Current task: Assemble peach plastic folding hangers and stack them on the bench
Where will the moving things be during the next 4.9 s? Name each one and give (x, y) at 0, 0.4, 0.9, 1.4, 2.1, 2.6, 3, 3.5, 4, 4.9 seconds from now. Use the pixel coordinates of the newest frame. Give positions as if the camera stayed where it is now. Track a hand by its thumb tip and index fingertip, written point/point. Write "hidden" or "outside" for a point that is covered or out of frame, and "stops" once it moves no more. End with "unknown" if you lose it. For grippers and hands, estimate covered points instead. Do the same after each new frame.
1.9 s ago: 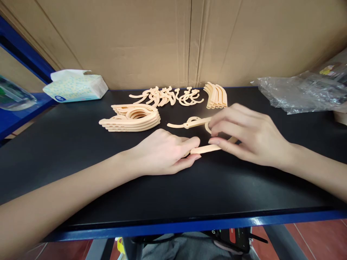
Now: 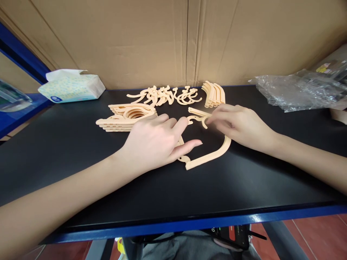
peach plastic folding hanger: (214, 136) (213, 137) (213, 138) (212, 138) (205, 137) (197, 151) (192, 161) (186, 150) (185, 143) (183, 141)
small curved peach hanger clip: (189, 118) (189, 118) (189, 118) (189, 118) (189, 118) (189, 118) (189, 118) (201, 125) (209, 133) (217, 138)
left hand: (199, 141)/(181, 128) (206, 171)/(197, 145) (201, 172)/(204, 160) (192, 159)/(211, 155) (188, 139)/(182, 138) (192, 140)/(187, 129) (187, 151)/(194, 140) (180, 146)/(201, 137) (174, 139)/(191, 137) (181, 137)/(193, 142)
right hand: (217, 121)/(208, 126) (215, 122)/(207, 125) (213, 124)/(206, 126) (212, 125)/(205, 126) (208, 134)/(206, 136) (211, 177)/(200, 150) (204, 168)/(203, 153) (217, 123)/(203, 127) (219, 134)/(214, 139) (218, 141)/(222, 143)

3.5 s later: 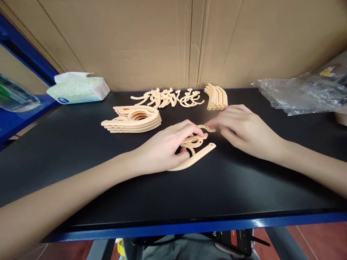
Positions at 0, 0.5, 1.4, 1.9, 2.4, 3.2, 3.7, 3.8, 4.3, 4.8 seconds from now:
peach plastic folding hanger: (189, 152) (187, 145) (186, 143) (180, 142) (180, 143) (183, 142) (184, 138) (184, 138) (186, 138) (184, 142)
small curved peach hanger clip: (204, 128) (211, 135) (220, 141) (217, 154) (217, 157) (219, 135) (217, 134) (216, 136) (231, 144) (216, 128)
left hand: (182, 148)/(203, 140) (176, 141)/(194, 139) (184, 139)/(196, 144) (182, 132)/(191, 138) (176, 132)/(191, 131) (196, 153)/(192, 153) (197, 148)/(191, 149) (198, 146)/(190, 148) (200, 148)/(194, 147) (202, 162)/(196, 162)
right hand: (220, 126)/(206, 130) (222, 137)/(216, 142) (220, 144)/(224, 146) (216, 156)/(219, 158) (220, 160)/(224, 164) (219, 135)/(221, 140) (220, 131)/(218, 132) (217, 133)/(212, 130) (216, 131)/(216, 129) (215, 129)/(210, 131)

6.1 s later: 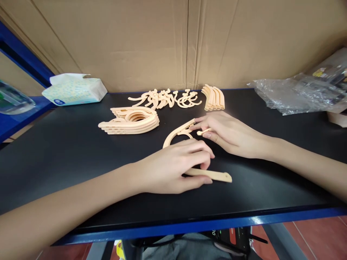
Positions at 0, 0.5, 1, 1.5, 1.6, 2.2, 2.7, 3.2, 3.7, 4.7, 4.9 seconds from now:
peach plastic folding hanger: (185, 149) (182, 137) (180, 136) (181, 135) (181, 135) (184, 135) (184, 134) (186, 135) stops
small curved peach hanger clip: (207, 131) (209, 127) (214, 132) (216, 133) (216, 132) (216, 132) (216, 134) (217, 135) (217, 138) (219, 138) (221, 135)
left hand: (210, 180)/(201, 177) (191, 149)/(187, 147) (190, 145)/(186, 145) (194, 141)/(188, 143) (194, 141)/(188, 142) (197, 142)/(189, 143) (196, 145)/(194, 147) (195, 144)/(197, 146) (196, 144)/(198, 146) (197, 148)/(198, 151) (198, 149)/(196, 152)
right hand: (204, 134)/(195, 132) (207, 131)/(203, 130) (207, 134)/(216, 138) (208, 141)/(219, 141) (206, 143)/(218, 141) (204, 138)/(224, 141) (206, 139)/(225, 142) (208, 140)/(226, 141) (208, 143)/(223, 141) (207, 146)/(229, 145) (208, 147)/(227, 147)

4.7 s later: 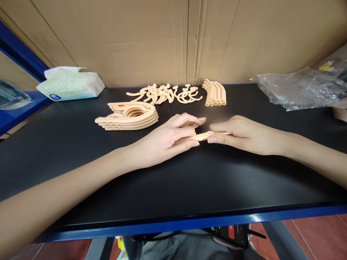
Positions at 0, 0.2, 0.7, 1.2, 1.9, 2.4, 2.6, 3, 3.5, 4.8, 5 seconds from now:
right hand: (207, 142)/(230, 141) (208, 143)/(227, 143) (207, 143)/(228, 137) (207, 138)/(228, 138) (210, 138)/(225, 140) (208, 139)/(230, 140) (208, 143)/(231, 140) (208, 142)/(228, 142) (211, 141)/(222, 139) (209, 143)/(232, 143) (208, 144)/(233, 143)

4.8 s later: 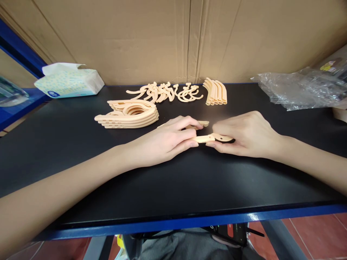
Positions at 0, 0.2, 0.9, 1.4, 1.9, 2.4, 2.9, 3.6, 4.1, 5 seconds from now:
peach plastic folding hanger: (189, 133) (189, 133) (186, 140) (186, 141) (186, 141) (185, 140) (186, 140) (190, 132) (200, 143) (199, 137)
small curved peach hanger clip: (223, 138) (223, 139) (222, 150) (212, 143) (210, 141) (205, 137) (201, 141) (215, 140) (206, 137) (190, 129)
left hand: (197, 144)/(199, 146) (197, 144)/(200, 146) (188, 133)/(197, 132) (188, 133)/(190, 129) (188, 134)/(187, 124) (185, 131)/(187, 124) (182, 128)/(188, 125) (172, 125)/(189, 125) (174, 127)/(194, 123) (191, 150)/(202, 114)
right hand: (209, 143)/(232, 142) (209, 143)/(234, 143) (219, 156)/(222, 161) (220, 154)/(217, 158) (216, 150)/(215, 154) (207, 159)/(203, 143) (212, 160)/(208, 152) (220, 149)/(206, 149) (219, 130)/(208, 139) (207, 158)/(193, 123)

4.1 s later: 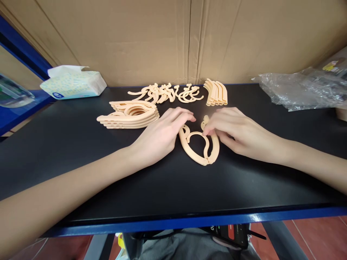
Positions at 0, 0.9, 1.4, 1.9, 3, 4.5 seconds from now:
peach plastic folding hanger: (200, 143) (198, 137) (198, 129) (200, 129) (200, 136) (129, 107)
small curved peach hanger clip: (206, 137) (190, 130) (188, 123) (189, 123) hidden hidden
left hand: (175, 127)/(195, 123) (191, 150)/(202, 115) (193, 144)/(201, 106) (193, 147)/(201, 104) (197, 153)/(202, 116) (132, 113)/(135, 96)
right hand: (219, 131)/(208, 139) (207, 158)/(193, 123) (211, 117)/(209, 118) (211, 116)/(217, 130) (209, 122)/(211, 135) (209, 119)/(207, 131)

